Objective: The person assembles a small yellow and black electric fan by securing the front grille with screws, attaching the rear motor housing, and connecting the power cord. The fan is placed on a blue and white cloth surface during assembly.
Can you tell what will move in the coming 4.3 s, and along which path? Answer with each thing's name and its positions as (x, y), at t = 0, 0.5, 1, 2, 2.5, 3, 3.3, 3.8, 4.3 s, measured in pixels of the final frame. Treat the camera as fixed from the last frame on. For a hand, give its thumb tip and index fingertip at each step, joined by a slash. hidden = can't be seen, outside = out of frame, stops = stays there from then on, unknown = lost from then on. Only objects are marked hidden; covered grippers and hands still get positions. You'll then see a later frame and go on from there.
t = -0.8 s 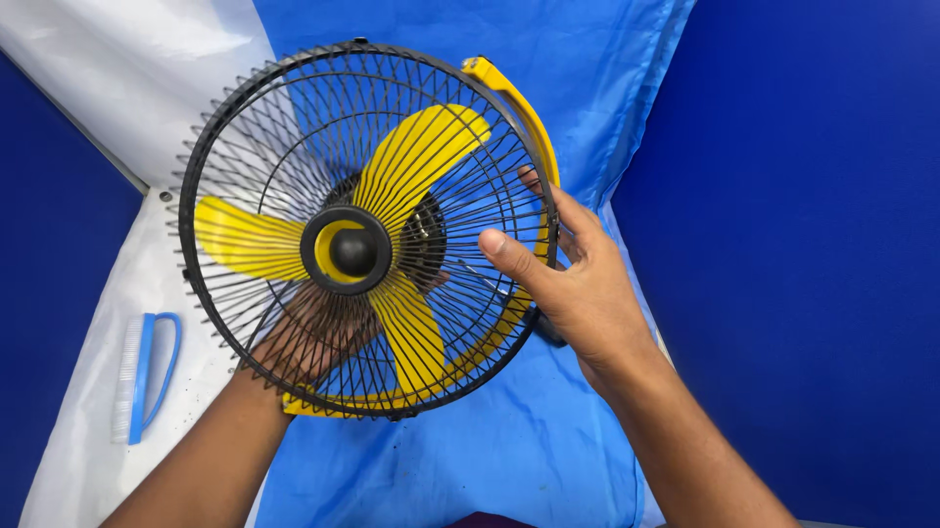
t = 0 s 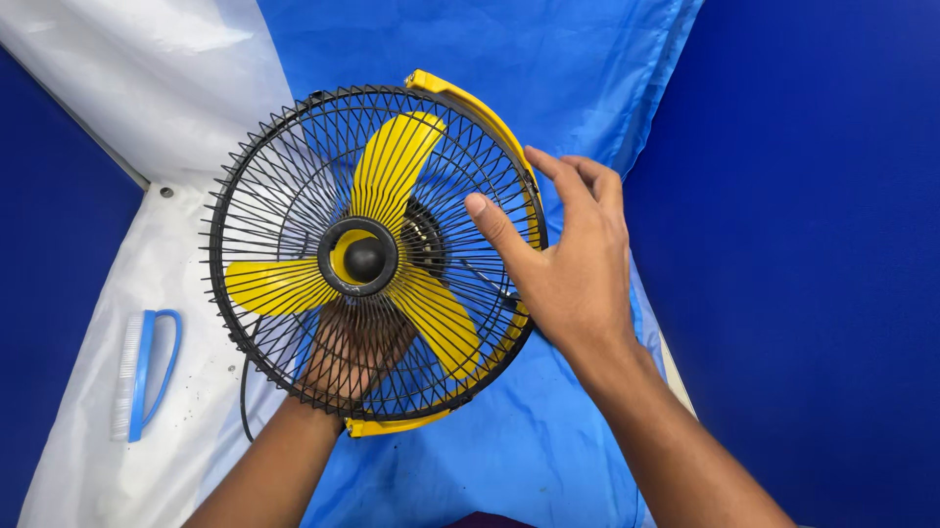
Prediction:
yellow and black electric fan: (376, 252) (387, 264) (382, 259) (413, 211) (427, 200) (493, 257) (500, 268) (521, 275) (525, 289)
right hand: (477, 210)/(538, 155) (485, 205)/(522, 169) (497, 213)/(573, 176) (524, 196)/(521, 184) (559, 198)/(534, 167) (595, 226)/(528, 222) (593, 244)/(534, 234) (588, 262)/(528, 246) (587, 273)/(538, 257)

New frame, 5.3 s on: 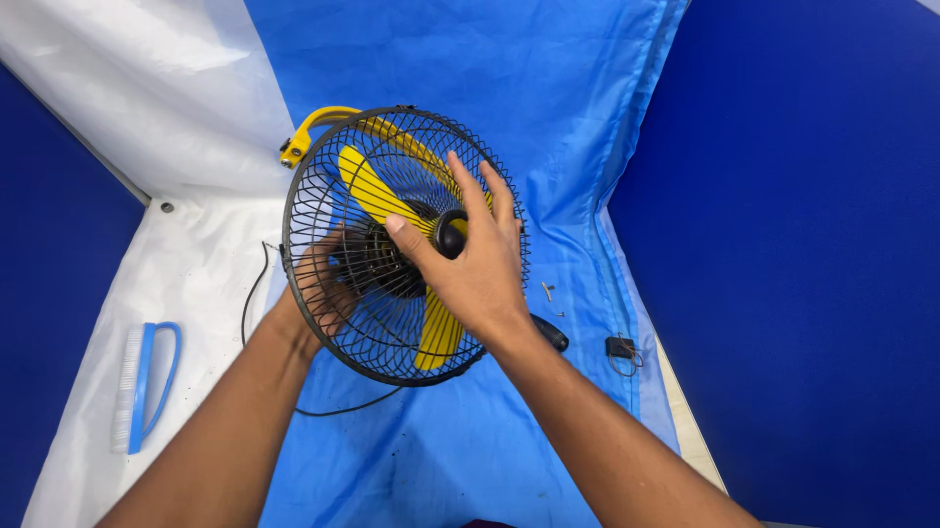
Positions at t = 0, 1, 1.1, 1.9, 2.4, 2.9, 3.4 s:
yellow and black electric fan: (404, 246) (397, 315) (388, 319) (407, 271) (399, 275) (399, 275) (396, 268)
left hand: (343, 225)/(378, 225) (339, 296)/(285, 264) (331, 325)/(271, 277) (317, 275)/(295, 239) (300, 300)/(278, 269) (300, 302)/(280, 271) (275, 283)/(242, 268)
right hand: (391, 225)/(458, 154) (393, 384)/(397, 272) (416, 354)/(429, 256) (480, 253)/(502, 210) (465, 259)/(492, 202) (465, 259)/(490, 202) (476, 257)/(508, 176)

